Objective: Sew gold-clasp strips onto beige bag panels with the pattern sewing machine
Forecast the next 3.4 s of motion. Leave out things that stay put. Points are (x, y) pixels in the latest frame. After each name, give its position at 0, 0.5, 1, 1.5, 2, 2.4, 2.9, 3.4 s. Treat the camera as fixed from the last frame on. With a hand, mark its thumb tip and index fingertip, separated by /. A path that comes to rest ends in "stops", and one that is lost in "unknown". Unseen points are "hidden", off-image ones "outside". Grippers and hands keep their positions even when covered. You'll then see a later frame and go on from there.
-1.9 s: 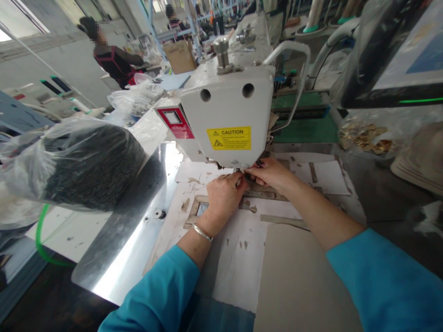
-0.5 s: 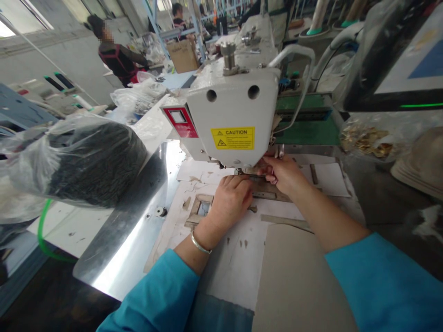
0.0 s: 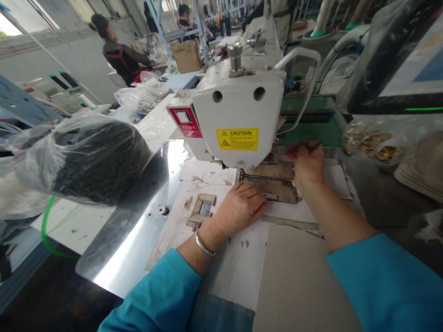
thread snips: (314, 148) (324, 143) (308, 171) (252, 214) (264, 249) (257, 231) (260, 239) (274, 226)
small metal bobbin case: hidden hidden hidden (229, 216) (242, 230) (231, 225) (220, 231) (217, 230)
left hand: (264, 203)/(263, 204) (195, 233)/(197, 233) (164, 212)/(168, 210) (229, 214)/(236, 208) (232, 226)/(248, 215) (232, 230)/(239, 208) (213, 237)/(227, 214) (214, 236)/(225, 216)
right hand: (298, 146)/(301, 143) (301, 140)/(302, 138) (289, 165)/(289, 166) (223, 213)/(229, 218) (245, 224)/(239, 224) (234, 238)/(238, 239) (226, 250)/(237, 222) (239, 235)/(251, 226)

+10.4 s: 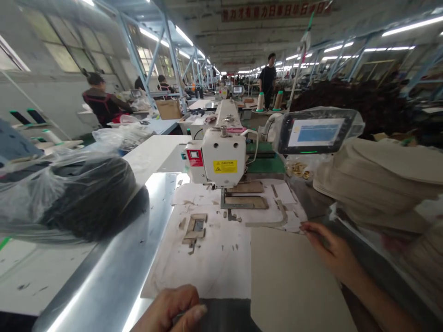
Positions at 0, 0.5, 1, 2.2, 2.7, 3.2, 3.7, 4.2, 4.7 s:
beige fabric bag panel: (294, 279) (293, 277) (290, 279) (297, 272) (292, 269) (279, 256) (256, 222) (255, 216) (252, 205)
right hand: (307, 233)/(303, 227) (308, 247)/(301, 235) (317, 264)/(310, 242) (336, 266)/(338, 261) (330, 271)/(323, 256) (314, 199)/(309, 191) (293, 263)/(281, 236) (289, 260)/(277, 233) (275, 221)/(266, 207)

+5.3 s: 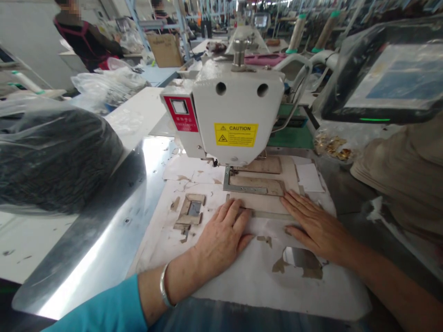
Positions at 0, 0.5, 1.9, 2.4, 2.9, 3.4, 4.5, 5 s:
left hand: (251, 235)/(248, 212) (251, 225)/(246, 212) (250, 235)/(242, 207) (250, 231)/(241, 206) (251, 229)/(244, 208) (249, 229)/(248, 209) (257, 229)/(259, 209) (258, 237)/(253, 212)
right hand: (287, 225)/(280, 200) (290, 221)/(280, 199) (297, 217)/(293, 210) (302, 210)/(293, 205) (296, 202)/(297, 196) (310, 218)/(293, 206) (301, 233)/(279, 213) (305, 227)/(285, 210)

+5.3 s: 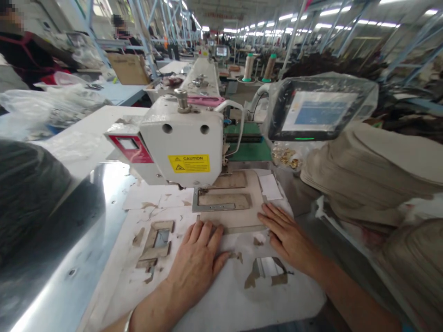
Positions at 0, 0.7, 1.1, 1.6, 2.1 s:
right hand: (275, 232)/(258, 216) (258, 192)/(257, 180) stops

